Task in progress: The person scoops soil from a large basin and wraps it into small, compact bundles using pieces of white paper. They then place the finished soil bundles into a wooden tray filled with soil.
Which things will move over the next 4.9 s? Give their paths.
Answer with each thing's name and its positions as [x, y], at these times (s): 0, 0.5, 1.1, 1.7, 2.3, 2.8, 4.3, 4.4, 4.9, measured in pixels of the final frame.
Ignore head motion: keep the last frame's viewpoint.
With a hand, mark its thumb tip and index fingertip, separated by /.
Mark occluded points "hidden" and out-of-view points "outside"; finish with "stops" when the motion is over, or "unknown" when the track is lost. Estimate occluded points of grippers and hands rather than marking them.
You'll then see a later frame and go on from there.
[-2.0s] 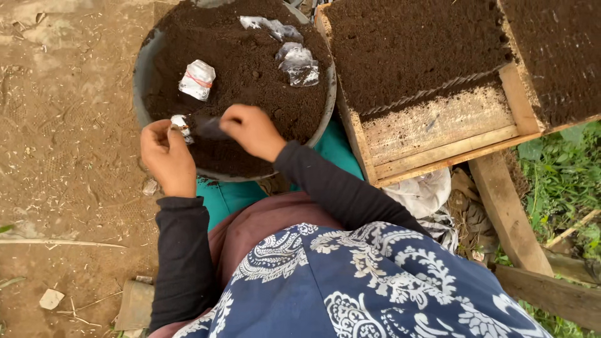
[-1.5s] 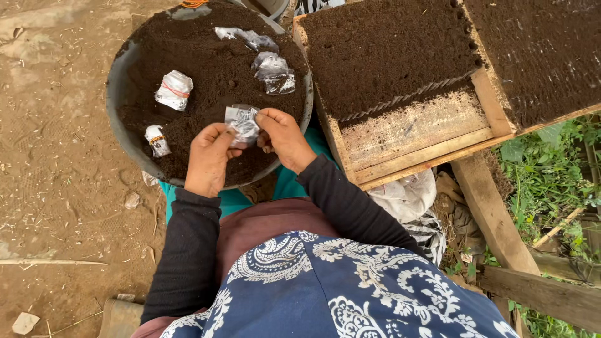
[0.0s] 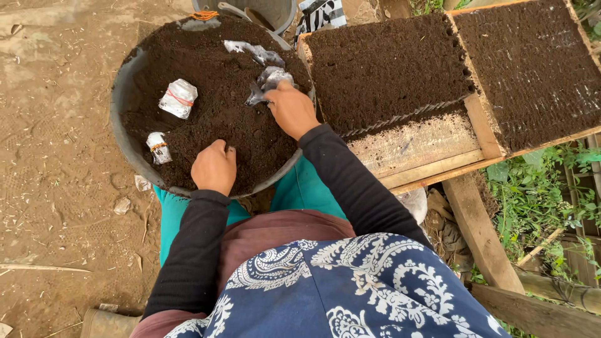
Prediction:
small clear plastic bag: hidden hidden [261, 115] [262, 137] [252, 143] [221, 135] [247, 137] [244, 135] [209, 132]
left hand: [228, 149]/[224, 148] [224, 130]/[225, 127] [242, 126]/[233, 117] [255, 142]/[262, 142] [251, 140]/[249, 139] [200, 128]/[201, 119] [237, 132]/[246, 130] [232, 134]/[242, 124] [187, 116]/[205, 126]
right hand: [272, 99]/[268, 98] [283, 99]/[278, 93] [274, 109]/[269, 110] [264, 126]/[264, 125] [259, 143]/[253, 137] [262, 141]/[251, 128] [254, 150]/[248, 136] [251, 147]/[245, 137] [241, 124]/[235, 104]

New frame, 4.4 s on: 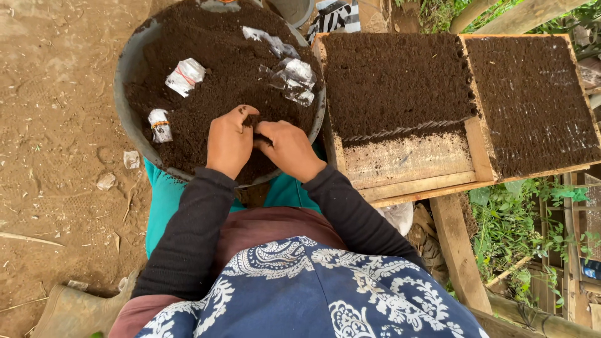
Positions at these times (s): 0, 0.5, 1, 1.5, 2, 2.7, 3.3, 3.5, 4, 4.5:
small clear plastic bag: [254, 128] [220, 120] [234, 124] [228, 121] [224, 127] [243, 131] [225, 125] [234, 126] [232, 129] [242, 119]
left hand: [243, 125]/[253, 117] [200, 101]/[216, 114] [208, 105]/[226, 115] [208, 103]/[221, 104] [200, 95]/[222, 117] [217, 111]/[232, 118] [203, 106]/[228, 115] [206, 102]/[227, 113] [199, 107]/[226, 116] [203, 104]/[228, 109]
right hand: [260, 142]/[255, 130] [252, 116]/[248, 96] [262, 83]/[266, 73] [256, 111]/[245, 94] [232, 127]/[226, 103] [263, 80]/[264, 65] [253, 107]/[244, 93] [235, 137]/[229, 114] [254, 89]/[258, 75] [241, 126]/[248, 108]

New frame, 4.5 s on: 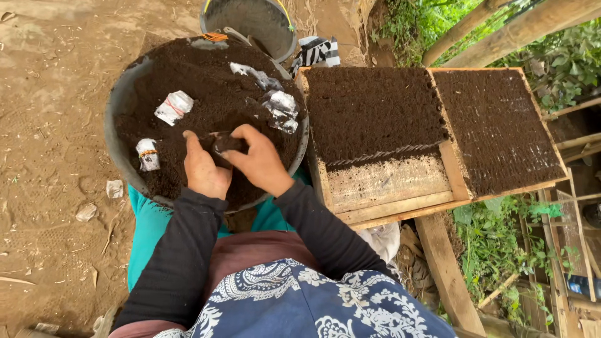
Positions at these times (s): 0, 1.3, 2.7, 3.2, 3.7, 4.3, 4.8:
small clear plastic bag: hidden hidden [242, 156] [233, 160] [211, 149] [224, 156] [233, 151]
left hand: [187, 133]/[212, 136] [198, 149]/[205, 157] [241, 159]/[245, 166] [230, 157]/[231, 156] [195, 145]/[197, 140] [213, 152]/[213, 138] [234, 154]/[240, 149]
right hand: [226, 153]/[232, 135] [277, 138]/[276, 130] [252, 142]/[249, 143] [239, 163]/[237, 153] [224, 181]/[216, 163] [244, 105]/[237, 98] [248, 125]/[246, 109]

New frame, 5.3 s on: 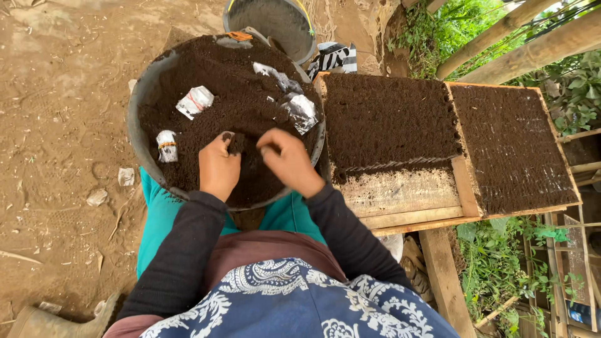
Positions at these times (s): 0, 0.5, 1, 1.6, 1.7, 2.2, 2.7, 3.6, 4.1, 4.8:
small clear plastic bag: [237, 144] [235, 143] [235, 142] [230, 152] [229, 156] [242, 154] [241, 144] [347, 178] hidden hidden
left hand: [232, 144]/[240, 143] [222, 139]/[230, 136] [234, 147]/[240, 148] [213, 124]/[232, 139] [214, 121]/[235, 139] [211, 130]/[230, 140] [205, 129]/[230, 137] [211, 127]/[216, 137] [211, 134]/[222, 141] [261, 150]/[263, 154]
right hand: [263, 150]/[256, 144] [242, 139]/[238, 130] [258, 154]/[249, 149] [275, 168]/[285, 152] [258, 179]/[268, 152] [264, 108]/[271, 99] [239, 146]/[253, 130] [351, 175]/[349, 175] [317, 116]/[325, 116] [278, 147]/[277, 151]

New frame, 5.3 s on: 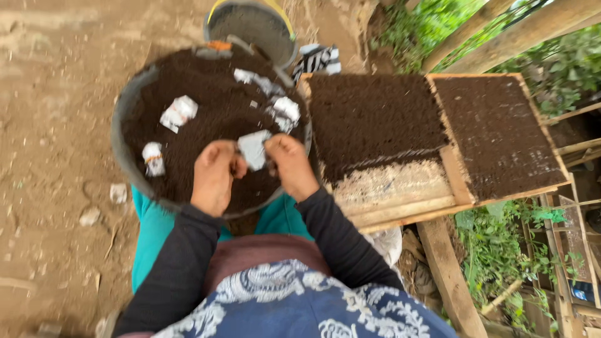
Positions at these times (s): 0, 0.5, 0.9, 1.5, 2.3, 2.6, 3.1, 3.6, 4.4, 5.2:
small clear plastic bag: [254, 149] [248, 151] [239, 155] [213, 151] [228, 155] [233, 156] [235, 155] [215, 159] [226, 156] [219, 165]
left hand: [230, 149]/[238, 150] [241, 154]/[245, 156] [230, 150]/[238, 158] [197, 144]/[199, 136] [228, 157]/[227, 158] [229, 164]/[218, 163] [222, 160]/[235, 151] [200, 153]/[209, 145] [213, 148]/[221, 148] [183, 148]/[216, 157]
right hand: [266, 144]/[267, 150] [261, 142]/[259, 141] [242, 160]/[240, 152] [229, 192]/[223, 174] [244, 108]/[242, 103] [246, 116]/[263, 115] [252, 168]/[240, 165] [214, 174]/[214, 151] [234, 169]/[228, 161] [238, 137]/[240, 124]

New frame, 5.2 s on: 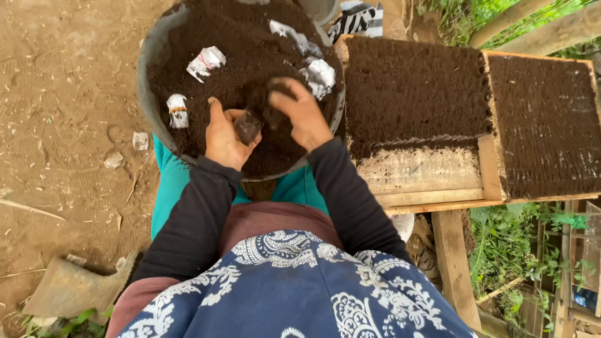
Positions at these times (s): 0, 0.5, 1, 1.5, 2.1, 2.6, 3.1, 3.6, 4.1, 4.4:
small clear plastic bag: [247, 128] [244, 130] [237, 124] [238, 125] [406, 144] [369, 154] hidden hidden hidden hidden
small clear plastic bag: hidden hidden hidden hidden hidden hidden hidden [299, 94] [272, 112] [259, 110]
left hand: [211, 105]/[244, 119] [215, 104]/[239, 109] [210, 96]/[228, 110] [200, 94]/[229, 101] [216, 92]/[222, 106] [219, 92]/[226, 107] [218, 101]/[230, 110] [286, 118]/[283, 111] [269, 118]/[270, 125] [252, 113]/[260, 116]
right hand: [269, 100]/[273, 85] [262, 103]/[255, 91] [249, 136]/[247, 113] [243, 102]/[250, 81] [405, 145]/[409, 143] [373, 146]/[374, 145] [330, 76]/[331, 77] [319, 95]/[318, 98] [287, 113]/[286, 105] [264, 130]/[265, 112]

